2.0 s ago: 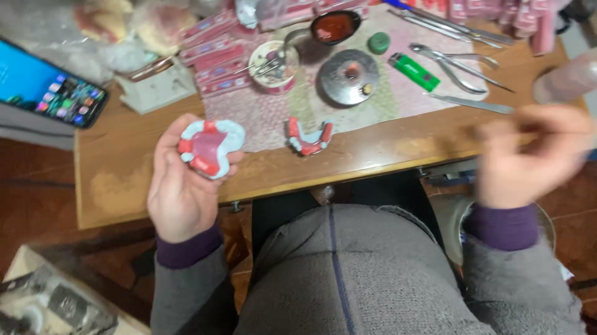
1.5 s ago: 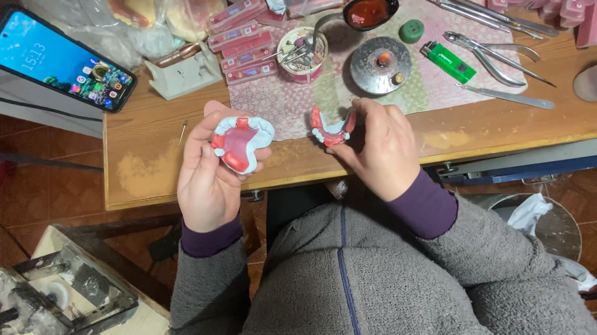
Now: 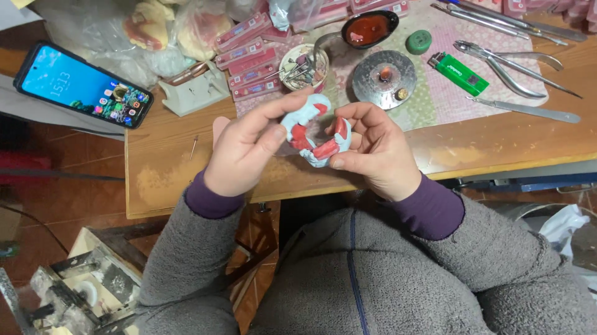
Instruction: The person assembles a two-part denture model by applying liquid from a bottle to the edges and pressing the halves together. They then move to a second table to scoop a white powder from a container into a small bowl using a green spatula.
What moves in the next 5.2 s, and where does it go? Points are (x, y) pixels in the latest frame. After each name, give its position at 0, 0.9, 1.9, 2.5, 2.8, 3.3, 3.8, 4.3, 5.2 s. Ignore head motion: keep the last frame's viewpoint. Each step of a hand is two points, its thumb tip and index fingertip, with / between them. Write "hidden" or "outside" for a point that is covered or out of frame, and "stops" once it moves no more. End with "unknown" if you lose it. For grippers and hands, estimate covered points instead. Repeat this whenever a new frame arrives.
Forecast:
upper dental cast, light blue with red wax palate: (304, 117) (289, 111) (307, 130) (310, 128) (309, 131) (315, 118) (313, 117) (318, 119) (326, 126)
left hand: (284, 129)/(301, 102) (271, 130)/(274, 82) (291, 166)/(306, 134) (287, 161)/(307, 133) (286, 162)/(307, 136) (318, 180)/(318, 108) (327, 156)/(313, 104) (330, 154)/(317, 107) (327, 151)/(325, 110)
right hand: (335, 162)/(339, 113) (331, 164)/(329, 114) (328, 166)/(332, 106) (327, 165)/(332, 109) (326, 166)/(333, 112) (337, 146)/(341, 105) (339, 140)/(341, 106) (343, 136)/(341, 108) (345, 144)/(344, 111)

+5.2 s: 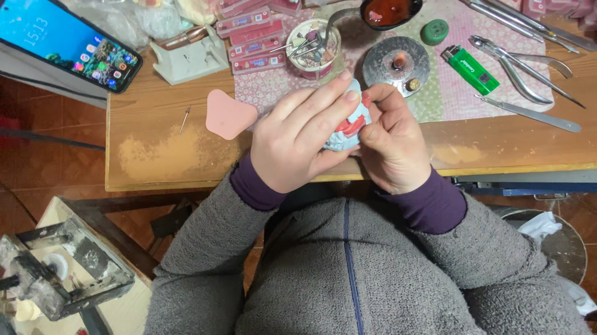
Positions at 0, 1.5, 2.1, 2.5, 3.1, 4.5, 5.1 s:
upper dental cast, light blue with red wax palate: (347, 110) (340, 126) (339, 127) (335, 125) (358, 133) (353, 137) (353, 139)
lower dental cast, light blue horseshoe with red wax: (349, 134) (343, 157) (340, 158) (332, 159) (353, 168) (348, 170) (350, 172)
left hand: (347, 137)/(351, 90) (345, 159)/(334, 120) (347, 165)/(333, 123) (345, 163)/(317, 116) (357, 191)/(356, 122) (361, 188)/(352, 130) (360, 192)/(351, 134)
right hand: (368, 129)/(365, 95) (350, 176)/(358, 111) (348, 179)/(360, 110) (352, 159)/(371, 101) (370, 158)/(381, 108) (363, 171)/(372, 114) (363, 175)/(368, 122)

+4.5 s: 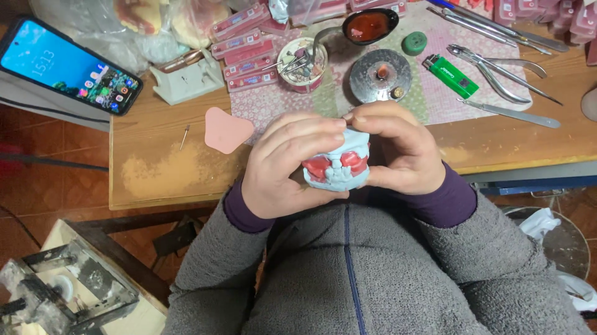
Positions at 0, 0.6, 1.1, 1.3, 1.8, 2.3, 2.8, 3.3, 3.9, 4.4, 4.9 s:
upper dental cast, light blue with red wax palate: (340, 146) (341, 149) (336, 134) (331, 136) (336, 147) (337, 149) (337, 151) (335, 155) stops
lower dental cast, light blue horseshoe with red wax: (338, 178) (339, 179) (335, 164) (331, 166) (334, 178) (334, 181) (335, 184) (335, 185) (332, 182) (333, 184) (332, 187)
left hand: (351, 195)/(337, 140) (350, 198)/(337, 144) (337, 177)/(324, 128) (324, 172)/(320, 129) (326, 180)/(324, 148) (328, 184)/(328, 151) (327, 188)/(325, 153) (327, 185)/(323, 150) (330, 181)/(317, 150) (330, 185)/(320, 149) (330, 187)/(319, 152)
right hand: (354, 179)/(358, 124) (354, 183)/(355, 132) (349, 170)/(356, 116) (351, 174)/(353, 111) (368, 159)/(347, 124) (363, 159)/(354, 131) (379, 202)/(356, 123) (352, 195)/(352, 137) (345, 181)/(368, 151) (344, 180)/(365, 154) (345, 183)/(363, 156)

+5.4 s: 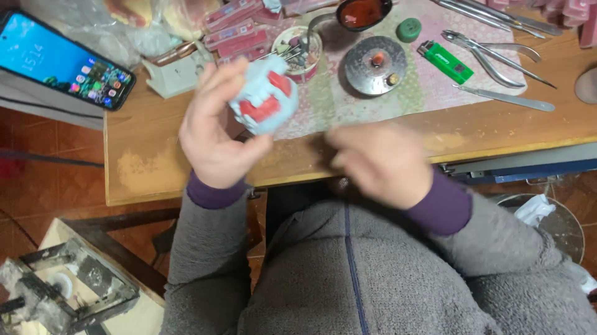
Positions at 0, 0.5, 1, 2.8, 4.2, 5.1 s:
upper dental cast, light blue with red wax palate: (258, 81) (254, 83) (260, 80) (254, 73) (281, 76) (283, 120)
lower dental cast, light blue horseshoe with red wax: (271, 111) (262, 108) (269, 105) (263, 98) (286, 107) (285, 150)
left hand: (274, 125)/(244, 83) (265, 112)/(235, 80) (272, 111)/(240, 77) (265, 105)/(242, 70) (285, 120)/(264, 67) (295, 161)/(268, 108)
right hand: (333, 169)/(328, 132) (360, 179)/(348, 140) (565, 177)/(570, 180) outside (317, 124)/(322, 46) (303, 159)/(290, 97)

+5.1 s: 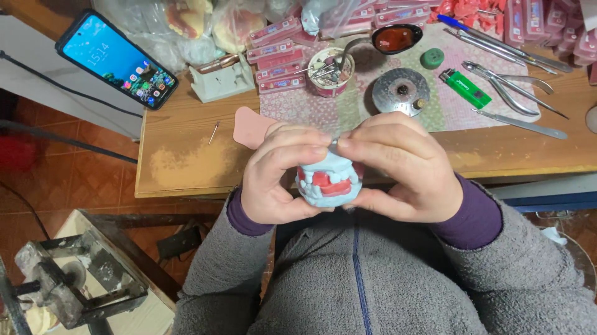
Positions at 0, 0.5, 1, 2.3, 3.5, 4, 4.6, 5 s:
upper dental cast, light blue with red wax palate: (329, 165) (336, 178) (346, 183) (354, 172) (351, 173) (359, 160) (347, 153) (341, 155)
lower dental cast, light blue horseshoe with red wax: (331, 194) (341, 207) (354, 218) (346, 209) (351, 215) (354, 195) (349, 183) (343, 188)
left hand: (334, 203)/(320, 154) (345, 215)/(332, 168) (347, 222)/(330, 173) (374, 223)/(352, 169) (367, 224)/(359, 190) (369, 214)/(359, 153) (341, 192)/(335, 146) (333, 182)/(317, 147)
right hand: (345, 202)/(345, 146) (343, 232)/(350, 161) (342, 254)/(352, 176) (351, 190)/(358, 145) (353, 191)/(361, 154) (357, 181)/(366, 135) (358, 180)/(375, 132) (346, 199)/(393, 122)

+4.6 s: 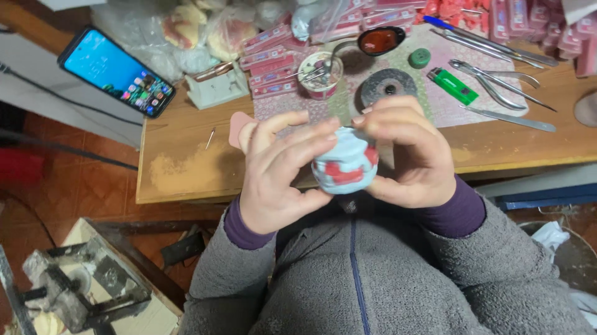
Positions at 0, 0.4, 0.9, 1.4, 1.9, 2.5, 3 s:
upper dental cast, light blue with red wax palate: (345, 149) (339, 150) (219, 114) (208, 153) (243, 178) (129, 271) (64, 212)
lower dental cast, light blue horseshoe with red wax: (346, 179) (340, 184) (234, 138) (225, 170) (257, 203) (147, 284) (76, 224)
left hand: (339, 189)/(332, 141) (332, 179)/(315, 143) (255, 154)/(206, 126) (238, 175)/(185, 152) (264, 209)/(229, 181) (160, 283)/(110, 275) (97, 230)/(45, 205)
right hand: (356, 176)/(372, 127) (344, 195)/(387, 115) (337, 215)/(324, 159) (418, 203)/(428, 158) outside (306, 226)/(297, 219) (314, 263)/(297, 234)

